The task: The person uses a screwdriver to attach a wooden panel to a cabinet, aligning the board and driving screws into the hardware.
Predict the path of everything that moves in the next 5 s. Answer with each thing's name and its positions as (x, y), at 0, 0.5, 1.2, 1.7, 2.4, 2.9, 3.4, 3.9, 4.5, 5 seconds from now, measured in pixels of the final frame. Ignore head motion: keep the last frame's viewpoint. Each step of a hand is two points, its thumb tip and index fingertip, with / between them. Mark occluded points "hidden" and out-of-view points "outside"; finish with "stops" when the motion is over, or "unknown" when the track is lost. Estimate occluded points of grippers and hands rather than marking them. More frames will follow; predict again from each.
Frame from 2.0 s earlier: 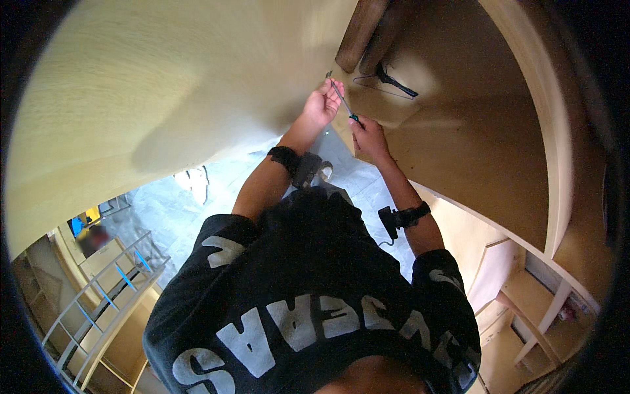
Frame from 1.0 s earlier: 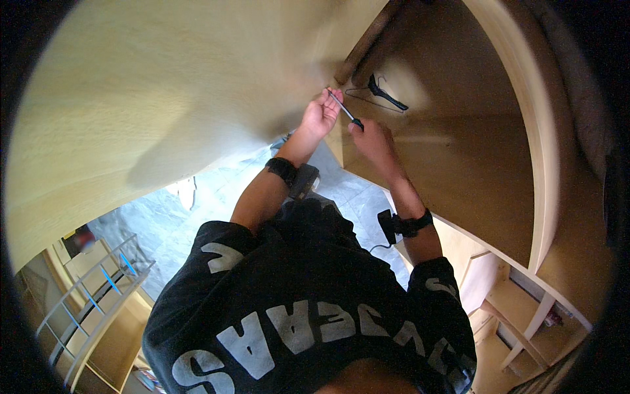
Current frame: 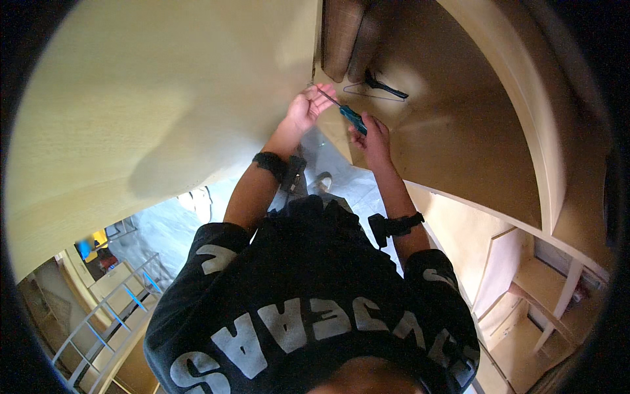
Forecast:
green-handled screwdriver: (343, 108) (338, 114) (335, 114) (336, 121) (332, 106) (338, 96) (331, 93) (336, 94) (342, 95) (333, 96)
left hand: (313, 83)/(323, 85) (320, 88)/(327, 89) (331, 105)/(334, 106) (336, 113)/(336, 117) (271, 151)/(275, 157) (151, 174)/(148, 155) (145, 170)/(148, 149) (142, 170)/(150, 150) (144, 169)/(152, 150) (145, 173)/(148, 152)
right hand: (361, 120)/(360, 118) (357, 128)/(352, 129) (358, 130)/(349, 130) (352, 134)/(346, 134) (350, 116)/(346, 118) (346, 104)/(351, 99) (346, 102)/(352, 93) (347, 101)/(353, 94) (353, 96)/(364, 90) (348, 100)/(355, 95)

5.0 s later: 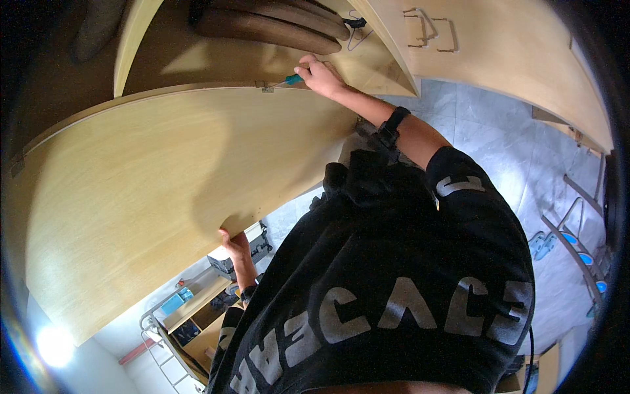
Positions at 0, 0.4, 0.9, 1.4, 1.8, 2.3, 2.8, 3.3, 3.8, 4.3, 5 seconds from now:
green-handled screwdriver: (289, 80) (291, 81) (297, 75) (292, 78) (296, 77) (298, 74) (305, 83) (305, 80) (305, 82) (301, 82) (313, 80)
left hand: (222, 229)/(221, 216) (223, 231)/(222, 217) (221, 230)/(221, 215) (222, 230)/(223, 217) (224, 229)/(224, 215) (281, 206)/(288, 202) (301, 84)/(307, 76) (300, 78)/(306, 77) (297, 80)/(302, 75) (276, 90)/(278, 86) (283, 85)/(282, 82)
right hand: (299, 71)/(305, 60) (303, 75)/(308, 63) (309, 68)/(317, 57) (303, 69)/(312, 63) (312, 78)/(306, 73) (313, 62)/(316, 66) (327, 69)/(339, 78) (325, 68)/(327, 70) (325, 69)/(327, 76) (318, 69)/(320, 69) (332, 72)/(336, 69)

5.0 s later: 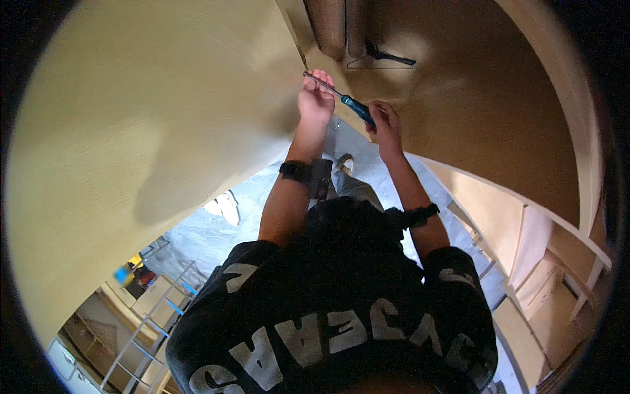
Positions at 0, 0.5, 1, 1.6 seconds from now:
right hand: (371, 110)/(371, 107) (373, 113)/(367, 114) (370, 112)/(362, 118) (373, 109)/(368, 110)

